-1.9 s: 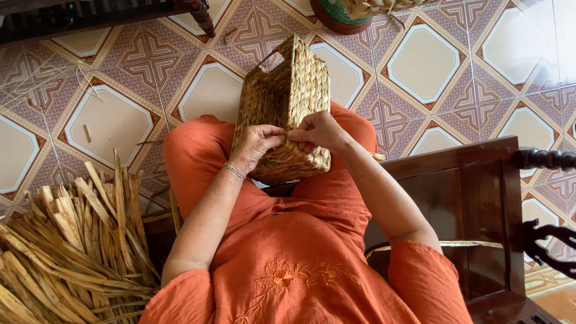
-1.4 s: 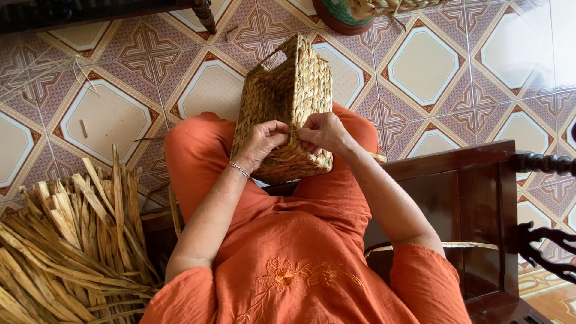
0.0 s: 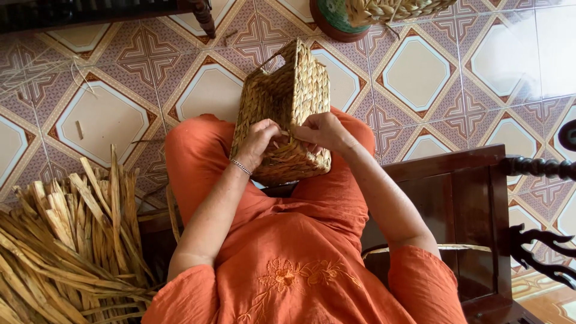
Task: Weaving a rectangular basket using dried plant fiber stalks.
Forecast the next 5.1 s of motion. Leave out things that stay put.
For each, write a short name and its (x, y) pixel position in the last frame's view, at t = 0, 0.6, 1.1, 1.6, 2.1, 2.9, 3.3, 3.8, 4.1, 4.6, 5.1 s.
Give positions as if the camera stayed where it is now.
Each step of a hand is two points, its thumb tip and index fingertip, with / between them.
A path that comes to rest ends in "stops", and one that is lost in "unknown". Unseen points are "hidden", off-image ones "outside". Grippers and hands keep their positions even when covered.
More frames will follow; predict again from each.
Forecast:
long dried fiber weaving strip: (287, 132) (301, 133) (289, 129) (290, 132) (303, 140) (297, 160) (298, 186) (143, 134) (138, 125) (131, 134) (141, 143)
left hand: (279, 130)/(282, 132) (289, 131)/(289, 118) (282, 132)/(282, 123) (285, 132)/(286, 132) (292, 137)/(285, 137) (300, 150)/(288, 140) (284, 137)/(283, 142) (132, 122)/(142, 123) (111, 116)/(120, 113) (31, 130)/(8, 123) (21, 143)/(4, 141)
right hand: (295, 130)/(303, 140) (309, 136)/(315, 141) (297, 133)/(306, 135) (292, 134)/(302, 134) (315, 144)/(329, 148) (301, 172)/(302, 179) (295, 137)/(286, 129) (294, 134)/(288, 127) (295, 134)/(288, 123) (301, 124)/(302, 122) (304, 132)/(304, 125)

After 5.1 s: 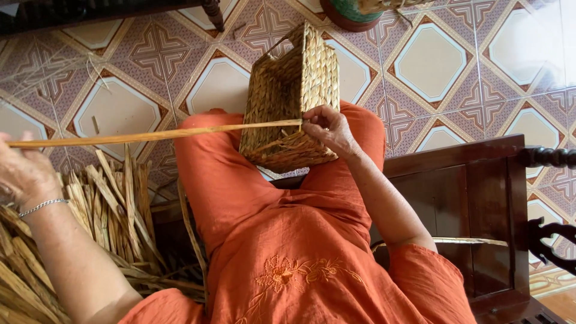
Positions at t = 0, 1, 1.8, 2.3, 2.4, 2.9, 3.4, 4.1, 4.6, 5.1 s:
long dried fiber weaving strip: (144, 137) (159, 123) (166, 93) (160, 124) (165, 115) (172, 91) (251, 140) (383, 180) (316, 139) (306, 145)
left hand: (33, 139)/(17, 137) (288, 126)/(285, 116) (291, 130)/(293, 123) (293, 133)/(291, 126) (293, 133)/(291, 127) (295, 127)/(298, 125) (294, 130)/(295, 126) (301, 118)/(293, 129) (308, 134)/(297, 140) (312, 139)/(301, 123)
right hand: (306, 124)/(306, 117) (304, 126)/(305, 120) (307, 130)/(309, 126) (308, 135)/(305, 127) (308, 134)/(307, 128) (310, 130)/(312, 131) (378, 157)/(377, 164) (433, 170)/(439, 154) (322, 145)/(335, 154) (311, 159)/(310, 166)

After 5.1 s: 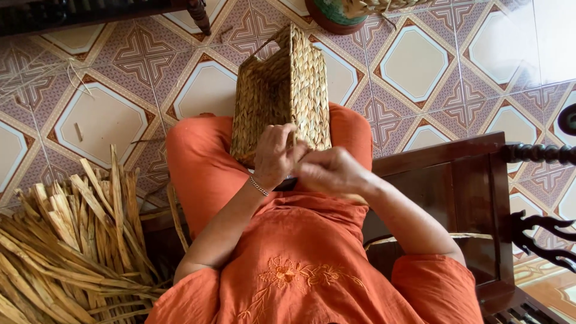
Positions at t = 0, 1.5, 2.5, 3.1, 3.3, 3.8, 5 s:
woven rectangular basket: (282, 96) (284, 104) (283, 114) (282, 116) (282, 114) (278, 113) (284, 112)
long dried fiber weaving strip: (299, 148) (158, 92) (158, 57) (209, 27) (215, 21) outside (361, 176)
left hand: (304, 142)/(293, 126) (148, 83)/(160, 78) unknown
right hand: (303, 162)/(303, 169) (321, 99)/(320, 79) (321, 109)/(322, 97) (319, 110)/(335, 104) (319, 110)/(333, 106) (319, 114)/(327, 103) (415, 251)/(411, 244)

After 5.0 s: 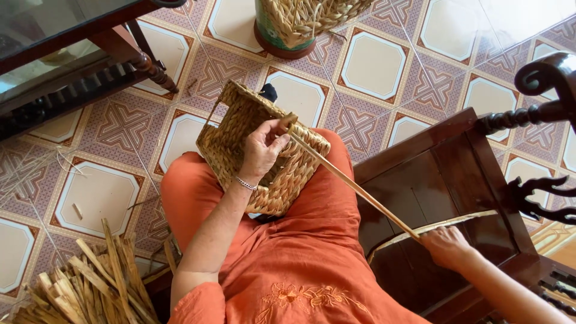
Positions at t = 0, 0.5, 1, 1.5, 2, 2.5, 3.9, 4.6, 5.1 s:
long dried fiber weaving strip: (353, 185) (327, 182) (324, 171) (301, 195) (165, 92) (134, 92) (189, 94) (216, 64) (344, 192)
left hand: (288, 135)/(287, 122) (288, 136)/(286, 125) (287, 137)/(285, 129) (280, 115)/(278, 117) (158, 72)/(164, 75) (59, 64)/(48, 54) (276, 130)/(272, 120) (280, 130)/(279, 122) (278, 130)/(275, 119)
right hand: (431, 245)/(425, 237) (309, 155)/(308, 155) (332, 178)/(334, 188) (300, 127)/(293, 121) (284, 141)/(286, 126) (288, 139)/(290, 125) (290, 138)/(298, 132) (291, 142)/(298, 136) (407, 244)/(411, 242)

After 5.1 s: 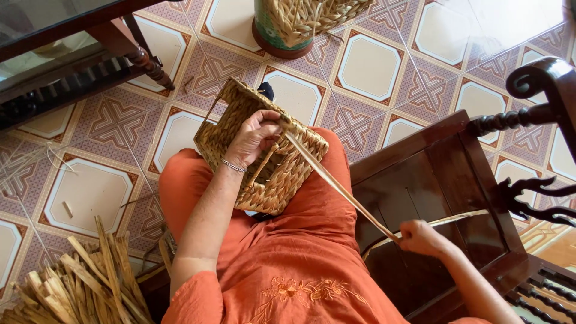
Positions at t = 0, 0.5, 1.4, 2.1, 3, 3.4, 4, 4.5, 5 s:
long dried fiber weaving strip: (342, 190) (330, 186) (278, 156) (140, 111) (184, 138) (173, 134) (175, 134) (285, 145) (340, 197)
left hand: (278, 127)/(275, 116) (289, 138)/(286, 123) (243, 122)/(255, 124) (73, 98)/(57, 99) (217, 110)/(236, 121) (269, 130)/(265, 121) (275, 132)/(276, 128) stops
right hand: (402, 242)/(406, 240) (318, 163)/(314, 160) (290, 130)/(285, 113) (285, 141)/(286, 111) (286, 139)/(291, 110) (286, 142)/(294, 134) (285, 144)/(290, 135) (347, 208)/(350, 205) (405, 257)/(401, 252)

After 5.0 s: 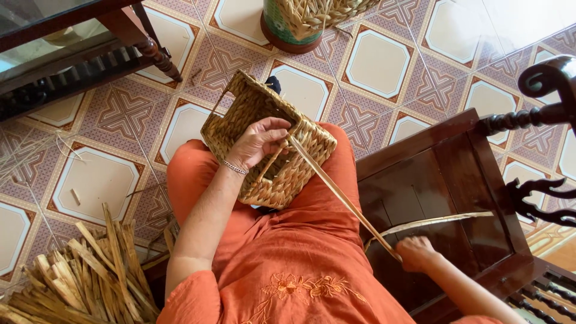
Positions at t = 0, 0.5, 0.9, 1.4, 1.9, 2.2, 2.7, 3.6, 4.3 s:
long dried fiber weaving strip: (342, 196) (331, 192) (292, 158) (308, 168) (192, 92) (150, 83) (148, 97) (197, 112) (200, 135)
left hand: (281, 130)/(285, 122) (285, 140)/(282, 127) (290, 143)/(283, 135) (271, 125)/(280, 127) (174, 74)/(182, 83) (111, 61)/(87, 50) (84, 79)/(77, 80) (272, 124)/(267, 115) (279, 130)/(280, 116)
right hand: (405, 259)/(401, 254) (302, 162)/(306, 165) (290, 170)/(292, 180) (293, 135)/(287, 120) (284, 137)/(285, 122) (288, 136)/(287, 124) (289, 144)/(287, 116) (293, 140)/(305, 132) (293, 143)/(298, 135)

